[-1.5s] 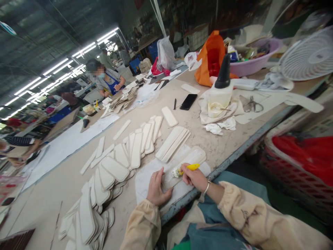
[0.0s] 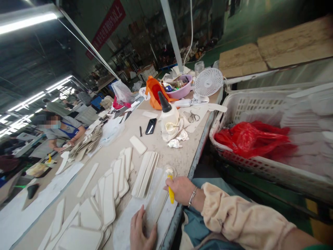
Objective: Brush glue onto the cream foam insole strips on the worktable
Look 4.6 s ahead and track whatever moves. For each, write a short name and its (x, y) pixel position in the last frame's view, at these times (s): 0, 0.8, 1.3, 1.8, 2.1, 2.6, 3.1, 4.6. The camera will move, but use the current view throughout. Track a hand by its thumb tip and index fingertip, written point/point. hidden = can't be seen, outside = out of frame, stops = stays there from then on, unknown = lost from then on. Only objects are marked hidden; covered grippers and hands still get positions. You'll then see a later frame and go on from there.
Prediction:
yellow glue brush: (171, 189) (177, 184) (177, 182) (177, 180) (177, 181) (173, 180) (169, 181) (171, 171)
cream foam strip: (142, 173) (142, 173) (142, 173) (142, 173) (142, 172) (152, 199) (159, 199) (161, 194)
left hand: (151, 223)/(143, 207) (131, 197)/(130, 192) (135, 192)/(135, 190) (137, 189)/(134, 191) (134, 190)/(131, 188) (142, 225)/(137, 220) (140, 221)/(139, 216) (149, 239)/(153, 224)
right hand: (165, 189)/(169, 187) (169, 184)/(169, 188) (170, 182)/(169, 185) (171, 183)/(170, 182) (171, 183)/(169, 181) (167, 183)/(169, 178) (158, 189)/(165, 178) (164, 175)/(167, 169)

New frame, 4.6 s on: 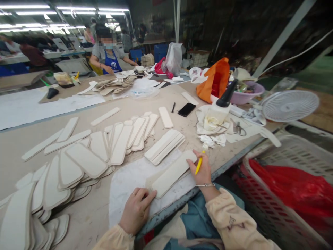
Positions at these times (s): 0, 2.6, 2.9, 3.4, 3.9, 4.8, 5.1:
yellow glue brush: (200, 162) (259, 159) (233, 162) (224, 162) (225, 158) (221, 120) (226, 123)
cream foam strip: (173, 173) (175, 170) (175, 170) (175, 170) (178, 172) (180, 120) (182, 128)
beige backing strip: hidden hidden hidden hidden hidden (185, 112) (187, 120)
left hand: (147, 199)/(157, 191) (145, 194)/(140, 194) (150, 190)/(145, 191) (156, 185)/(150, 186) (157, 180)/(153, 181) (150, 64)/(145, 72) (161, 77)/(158, 83)
right hand: (189, 160)/(196, 157) (248, 162)/(251, 163) (225, 164)/(224, 166) (218, 162)/(217, 163) (219, 157)/(218, 158) (205, 121)/(210, 124) (207, 124)/(214, 128)

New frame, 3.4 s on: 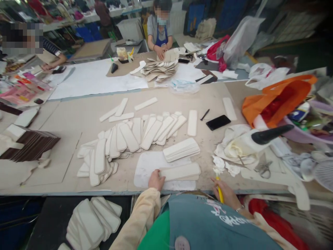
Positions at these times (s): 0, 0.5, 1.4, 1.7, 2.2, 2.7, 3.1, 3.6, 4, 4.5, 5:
yellow glue brush: (220, 190) (221, 189) (227, 169) (229, 175) (230, 178) (233, 183) (234, 183) (240, 184) (239, 185) (246, 191) (252, 195)
cream foam strip: (180, 172) (182, 174) (195, 156) (194, 161) (191, 160) (190, 160) (193, 162) (196, 163) (197, 166) (198, 169) (200, 173)
beige backing strip: hidden hidden (197, 158) (197, 163) (193, 163) (192, 163) (193, 164) (196, 165) (197, 168) (198, 171) (199, 174)
left hand: (164, 175)/(160, 172) (166, 172)/(163, 171) (181, 130)/(177, 128) (187, 136)/(185, 131) (181, 138)/(181, 134) unknown
right hand: (215, 187)/(213, 188) (217, 185)/(215, 186) (212, 165)/(217, 167) (213, 168)/(218, 172) (211, 174)/(219, 175) (215, 180)/(223, 179) (218, 180)/(223, 181) (222, 179)/(226, 181) (221, 178)/(227, 182) (224, 183)/(232, 186) (230, 187)/(236, 188)

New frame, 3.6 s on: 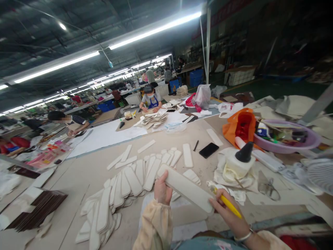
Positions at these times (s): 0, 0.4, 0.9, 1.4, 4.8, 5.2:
yellow glue brush: (226, 201) (229, 204) (234, 208) (240, 211) (243, 215) (217, 206)
cream foam strip: (186, 188) (189, 191) (191, 192) (191, 196) (150, 172) (150, 172)
beige backing strip: (186, 190) (189, 193) (189, 195) (192, 199) hidden hidden
left hand: (167, 170)/(168, 167) (164, 170)/(169, 169) (163, 174)/(168, 171) (175, 183)/(176, 178) (152, 189)/(158, 185) (164, 220)/(163, 222)
right hand: (210, 199)/(217, 202) (212, 200)/(221, 205) (215, 204)/(224, 207) (220, 206)/(228, 209) (234, 205)/(232, 210) (212, 200)/(210, 209)

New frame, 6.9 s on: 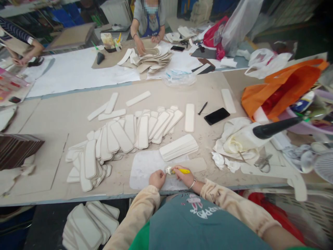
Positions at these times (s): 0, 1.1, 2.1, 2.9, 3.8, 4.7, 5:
yellow glue brush: (180, 171) (181, 174) (177, 177) (208, 171) (187, 176) (215, 172) (189, 185)
right hand: (175, 169)/(172, 171) (177, 174)/(174, 174) (173, 176)/(171, 177) (202, 169)/(197, 170) (184, 174)/(180, 175) (210, 169)/(205, 167) (189, 182)/(187, 181)

